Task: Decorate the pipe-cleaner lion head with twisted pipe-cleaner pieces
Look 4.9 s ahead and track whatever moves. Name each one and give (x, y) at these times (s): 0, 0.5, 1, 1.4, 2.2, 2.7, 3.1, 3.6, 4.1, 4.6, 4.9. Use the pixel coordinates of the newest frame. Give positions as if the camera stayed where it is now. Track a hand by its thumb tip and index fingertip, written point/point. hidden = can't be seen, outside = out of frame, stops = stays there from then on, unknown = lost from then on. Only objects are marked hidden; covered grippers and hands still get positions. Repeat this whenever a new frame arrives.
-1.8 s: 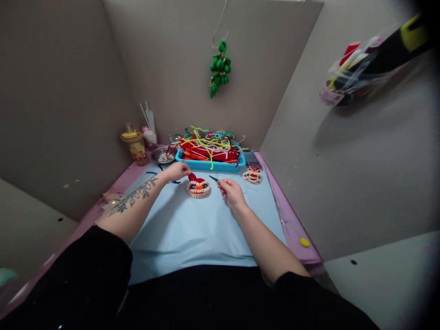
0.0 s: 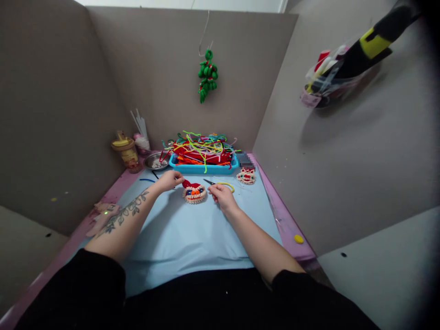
small curled red pipe-cleaner piece: (186, 183) (201, 195) (201, 195) (167, 174) (170, 178) stops
long red pipe cleaner: hidden hidden hidden (163, 156) (163, 156) (167, 151) (149, 137) (203, 178) (181, 205) (153, 195) (155, 197)
left hand: (183, 180)/(181, 182) (201, 190)/(198, 195) (202, 193)/(200, 195) (165, 173)/(163, 171) (174, 163)/(171, 169) (170, 156)/(168, 157) (145, 131)/(140, 135) (202, 178)/(200, 184) (192, 208)/(187, 198) (172, 208)/(178, 198) (173, 210)/(178, 201)
right hand: (210, 187)/(209, 190) (202, 194)/(201, 191) (200, 194)/(202, 195) (198, 198)/(198, 196) (202, 199)/(199, 199) (203, 199)/(200, 200) (204, 197)/(201, 199) (200, 194)/(199, 185) (192, 198)/(197, 204) (250, 163)/(247, 162) (247, 169)/(246, 170)

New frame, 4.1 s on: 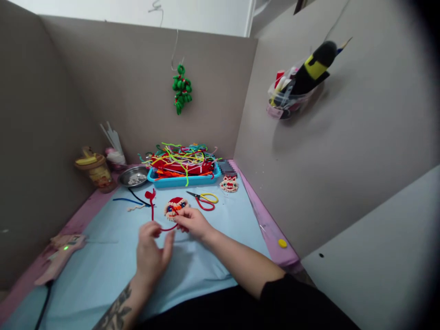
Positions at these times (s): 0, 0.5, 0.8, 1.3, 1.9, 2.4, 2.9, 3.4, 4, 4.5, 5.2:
long red pipe cleaner: (159, 226) (127, 218) (129, 220) (135, 213) (131, 219) (177, 221) (188, 214) (188, 232) (181, 232) (150, 249) (183, 216)
thin translucent rod: hidden (224, 197) (224, 197) (224, 197) (204, 204) (175, 214) (176, 214) (175, 215) (181, 214) (183, 222) (181, 214)
left hand: (171, 228)/(165, 217) (150, 230)/(157, 218) (151, 232)/(157, 220) (149, 225)/(149, 215) (145, 225)/(146, 217) (161, 217)/(162, 217) (183, 216)/(182, 217) (183, 217)/(182, 219) (180, 220)/(183, 220) (179, 219)/(181, 224) (175, 214)/(182, 213)
right hand: (171, 217)/(178, 222) (231, 172)/(228, 170) (230, 178)/(229, 178) (231, 177)/(229, 178) (220, 194)/(216, 193) (183, 215)/(178, 218) (184, 217)/(179, 212) (185, 216)/(181, 215) (187, 216)/(181, 214) (185, 223)/(187, 224) (191, 212)/(187, 214)

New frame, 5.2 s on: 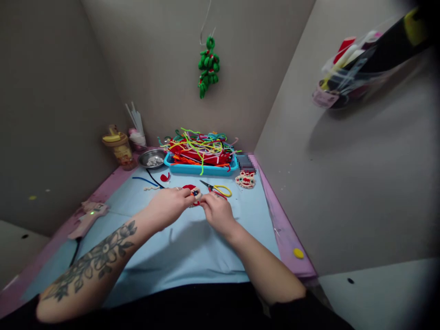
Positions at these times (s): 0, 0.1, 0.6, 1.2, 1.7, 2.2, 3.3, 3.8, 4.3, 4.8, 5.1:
long red pipe cleaner: (195, 204) (192, 205) (161, 242) (194, 210) (198, 203) (191, 201) (199, 199) (196, 202) (198, 196) (192, 200) (194, 200)
left hand: (187, 202)/(194, 202) (186, 200)/(190, 201) (195, 208)/(197, 214) (192, 206)/(192, 210) (201, 213)/(201, 212) (190, 194)/(188, 199) (192, 203)/(194, 205) (190, 201)/(186, 205) (197, 209)/(197, 215) (195, 204)/(195, 197) (194, 201)/(193, 199)
right hand: (203, 203)/(199, 203) (202, 205)/(198, 206) (208, 197)/(206, 200) (200, 207)/(198, 211) (209, 195)/(206, 197) (202, 204)/(198, 207) (207, 198)/(206, 200) (204, 201)/(200, 202) (208, 195)/(207, 198) (201, 201)/(197, 201) (201, 202)/(198, 201)

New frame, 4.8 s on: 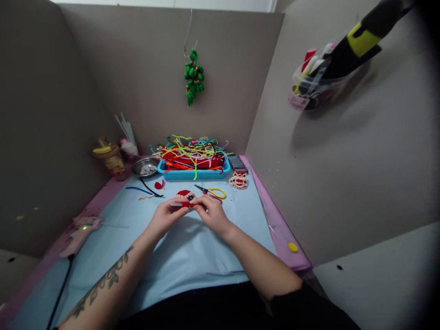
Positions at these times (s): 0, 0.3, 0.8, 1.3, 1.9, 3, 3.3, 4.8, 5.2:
left hand: (190, 209)/(189, 202) (188, 206)/(188, 204) (188, 210)/(188, 207) (185, 207)/(183, 206) (189, 205)/(186, 207) (189, 204)/(177, 191) (190, 207)/(179, 191) (178, 199)/(177, 204) (187, 215)/(189, 217)

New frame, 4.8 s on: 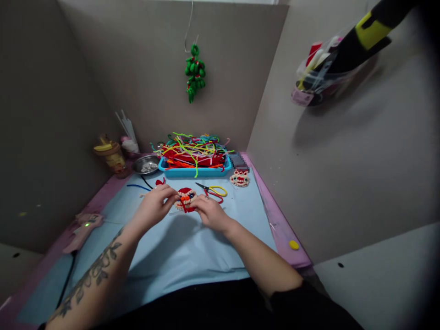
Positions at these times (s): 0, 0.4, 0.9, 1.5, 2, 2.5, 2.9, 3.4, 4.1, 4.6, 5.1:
long red pipe cleaner: (186, 207) (194, 200) (195, 201) (186, 212) (190, 201) (188, 201) (185, 199) (167, 193) (187, 200) (187, 197) (193, 199)
thin translucent rod: (188, 207) (186, 200) (187, 203) (185, 200) (184, 198) (190, 201) (193, 202) (191, 201) (227, 208) hidden hidden
left hand: (179, 196)/(178, 201) (189, 212)/(190, 214) (184, 204)/(181, 210) (184, 206)/(181, 211) (181, 199)/(183, 207) (184, 198)/(181, 208) (189, 200)/(189, 197) (166, 188)/(167, 188) (188, 200)/(185, 197) (193, 201)/(192, 195) (195, 204)/(194, 201)
right hand: (196, 208)/(188, 208) (202, 201)/(197, 198) (202, 201)/(195, 200) (197, 211)/(188, 209) (199, 203)/(193, 202) (198, 204)/(193, 201) (195, 204)/(190, 201) (198, 204)/(191, 201) (195, 202)/(192, 196) (195, 204)/(192, 204) (197, 200)/(196, 194)

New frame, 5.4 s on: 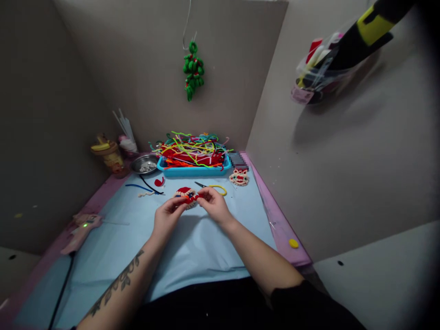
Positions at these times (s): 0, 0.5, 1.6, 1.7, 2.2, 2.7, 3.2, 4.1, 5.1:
long red pipe cleaner: (192, 198) (191, 200) (190, 204) (190, 204) (185, 199) (171, 196) (182, 233) (183, 238) (193, 195)
finished red and cream lion head with ears: (239, 177) (239, 177) (239, 177) (239, 177) (239, 177) (237, 177) (201, 196) (195, 202) (233, 177)
left hand: (188, 204)/(187, 199) (191, 205)/(190, 197) (190, 207)/(191, 203) (191, 207)/(192, 203) (186, 201)/(185, 196) (170, 196)/(169, 193) (186, 198)/(199, 200) (192, 204)/(199, 212) (190, 198)/(188, 200)
right hand: (197, 199)/(197, 194) (193, 202)/(191, 200) (192, 205)/(194, 202) (193, 206)/(194, 202) (211, 186)/(208, 185) (241, 169)/(239, 171) (216, 189)/(212, 190) (214, 198)/(210, 194) (210, 186)/(206, 178)

